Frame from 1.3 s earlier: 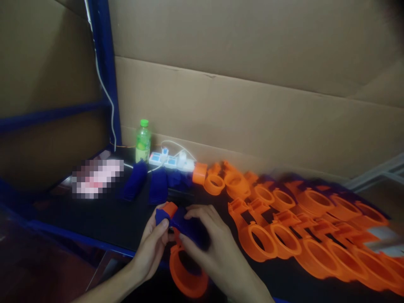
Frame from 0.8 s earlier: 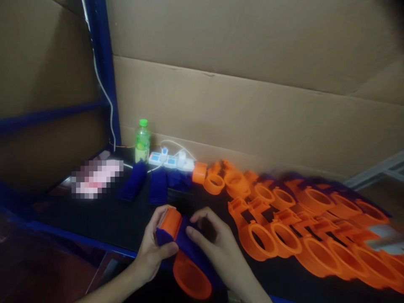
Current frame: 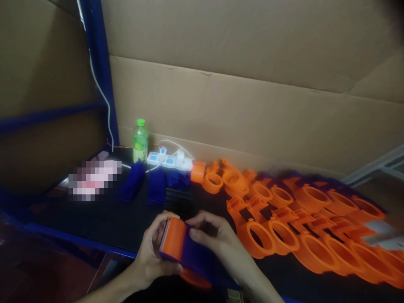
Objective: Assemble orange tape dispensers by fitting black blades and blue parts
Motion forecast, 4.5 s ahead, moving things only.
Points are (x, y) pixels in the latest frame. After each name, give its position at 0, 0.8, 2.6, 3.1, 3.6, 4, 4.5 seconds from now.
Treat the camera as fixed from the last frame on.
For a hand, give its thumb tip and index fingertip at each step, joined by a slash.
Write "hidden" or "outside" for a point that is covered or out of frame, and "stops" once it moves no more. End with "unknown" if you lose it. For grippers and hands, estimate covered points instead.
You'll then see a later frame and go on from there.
orange tape dispenser with blue cover: (186, 252) (182, 235) (289, 182) (289, 186) stops
orange tape dispenser body: (259, 189) (259, 189) (259, 189) (258, 182) (257, 176) (246, 177) (170, 253)
left hand: (182, 270)/(177, 217) (168, 220)/(166, 202) (176, 221)/(185, 217) (176, 221)/(185, 218) (176, 221)/(186, 219) (172, 217)/(182, 210) (155, 216)/(169, 205)
right hand: (189, 227)/(188, 226) (198, 254)/(190, 221) (269, 184)/(273, 182) unknown

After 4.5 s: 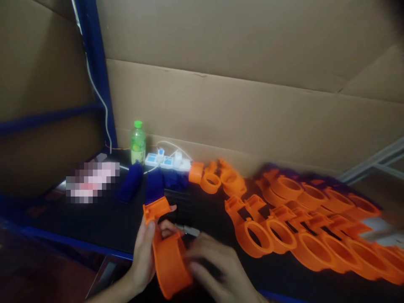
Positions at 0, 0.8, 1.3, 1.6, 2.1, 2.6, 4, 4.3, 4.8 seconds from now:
orange tape dispenser body: (167, 252) (163, 258) (167, 262) (166, 264) (167, 265) (166, 265) (170, 266) stops
bunch of metal blades: (187, 230) (183, 229) (179, 232) hidden hidden hidden hidden hidden hidden
serrated metal blade: hidden hidden (204, 232) (203, 223) (201, 222) (200, 222) stops
left hand: (153, 217)/(167, 206) (160, 213)/(179, 216) (172, 218)/(185, 224) (175, 221)/(188, 223) (175, 221)/(185, 220) (175, 221)/(186, 222) (176, 223)/(187, 224) (176, 225)/(188, 227) (176, 228)/(189, 227)
right hand: (190, 261)/(186, 264) (206, 238)/(196, 234) (212, 230)/(207, 231) (212, 222)/(207, 220) (211, 224)/(206, 221) (211, 224)/(205, 221) (209, 222)/(204, 218) stops

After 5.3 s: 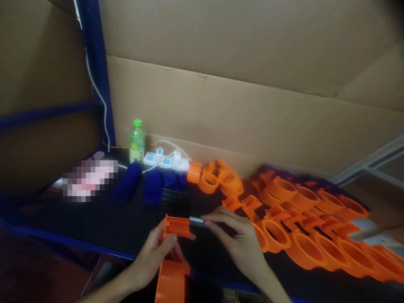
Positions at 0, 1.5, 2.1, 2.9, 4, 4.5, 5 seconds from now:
serrated metal blade: (197, 221) (194, 222) (190, 224) (179, 222) (178, 215) (171, 210) (175, 211)
small black plastic plate: hidden hidden hidden hidden (182, 200) (189, 207) (176, 217)
left hand: (178, 231)/(187, 230) (179, 229)/(187, 227) (185, 236)/(188, 235) (185, 234)/(188, 229) (177, 223)/(182, 217) (174, 218)/(180, 214) (176, 222)/(178, 212)
right hand: (207, 220)/(202, 219) (205, 224)/(200, 222) (195, 223)/(196, 224) (185, 222)/(184, 225) (176, 202)/(175, 198) (196, 209)/(196, 202) (189, 222)/(186, 216)

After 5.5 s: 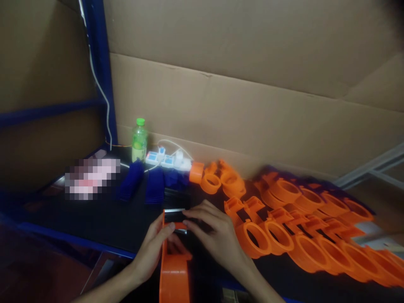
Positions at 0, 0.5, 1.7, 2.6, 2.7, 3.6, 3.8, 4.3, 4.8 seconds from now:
orange tape dispenser body: (175, 263) (164, 261) (168, 261) (167, 262) (166, 262) (182, 264) (181, 264) (169, 261) (170, 258)
serrated metal blade: (174, 210) (168, 211) (163, 206) (164, 207) (164, 207) hidden hidden hidden hidden
small black plastic plate: (175, 217) (168, 217) (165, 211) (166, 212) (167, 212) hidden hidden hidden hidden
small blue side cap: hidden (183, 176) (181, 205) (174, 213) (173, 214) (177, 213) (173, 213) (159, 216) (158, 214)
left hand: (174, 220)/(179, 214) (167, 214)/(179, 224) (166, 210)/(174, 213) (166, 211)/(168, 213) (166, 211)/(169, 213) (166, 212)/(174, 205) (163, 212)/(175, 209) (166, 214)/(175, 215) (163, 209)/(175, 210)
right hand: (187, 220)/(182, 213) (181, 169)/(182, 169) (188, 203)/(186, 201) (184, 225)/(174, 217) (184, 226)/(174, 217) (188, 224)/(178, 219) (184, 224)/(174, 221) (162, 179)/(166, 173) (167, 169)/(170, 159)

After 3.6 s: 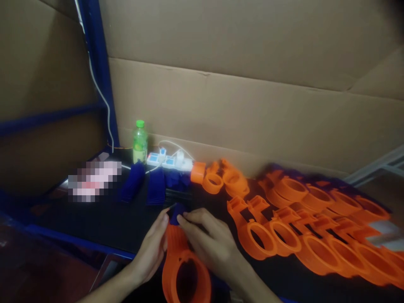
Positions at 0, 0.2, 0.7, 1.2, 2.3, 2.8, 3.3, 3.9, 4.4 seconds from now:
orange tape dispenser body: (184, 265) (182, 266) (170, 262) (172, 259) (173, 259) (176, 260) (178, 261) (180, 263) (184, 263)
small blue side cap: (177, 214) (173, 214) (160, 218) (159, 215) (158, 213) (161, 215) (162, 215) (166, 224) (167, 253)
long blue plastic cover: hidden hidden (158, 184) (161, 176) (180, 227) (187, 232) (188, 233) (193, 240) (197, 270)
left hand: (167, 213)/(175, 206) (164, 213)/(176, 210) (167, 215)/(176, 216) (164, 210)/(177, 211) (159, 210)/(166, 198) (165, 213)/(167, 197) (165, 214)/(166, 197) (173, 226)/(170, 201) (172, 263)/(173, 212)
right hand: (188, 225)/(178, 220) (184, 225)/(175, 222) (162, 180)/(167, 174) (168, 169)/(171, 160) (177, 237)/(180, 222) (182, 237)/(184, 216) (183, 234)/(184, 215) (186, 238)/(186, 227) (194, 237)/(188, 231)

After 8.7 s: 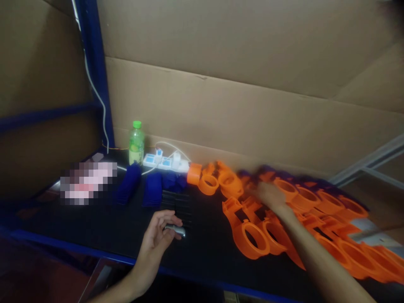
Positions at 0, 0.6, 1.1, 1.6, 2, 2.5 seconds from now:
orange tape dispenser body: (230, 183) (231, 183) (229, 183) (220, 188) (206, 197) (157, 242)
left hand: (171, 227)/(173, 211) (170, 224)/(172, 211) (171, 225)/(173, 213) (171, 225)/(174, 214) (165, 220)/(172, 205) (143, 212)/(167, 205)

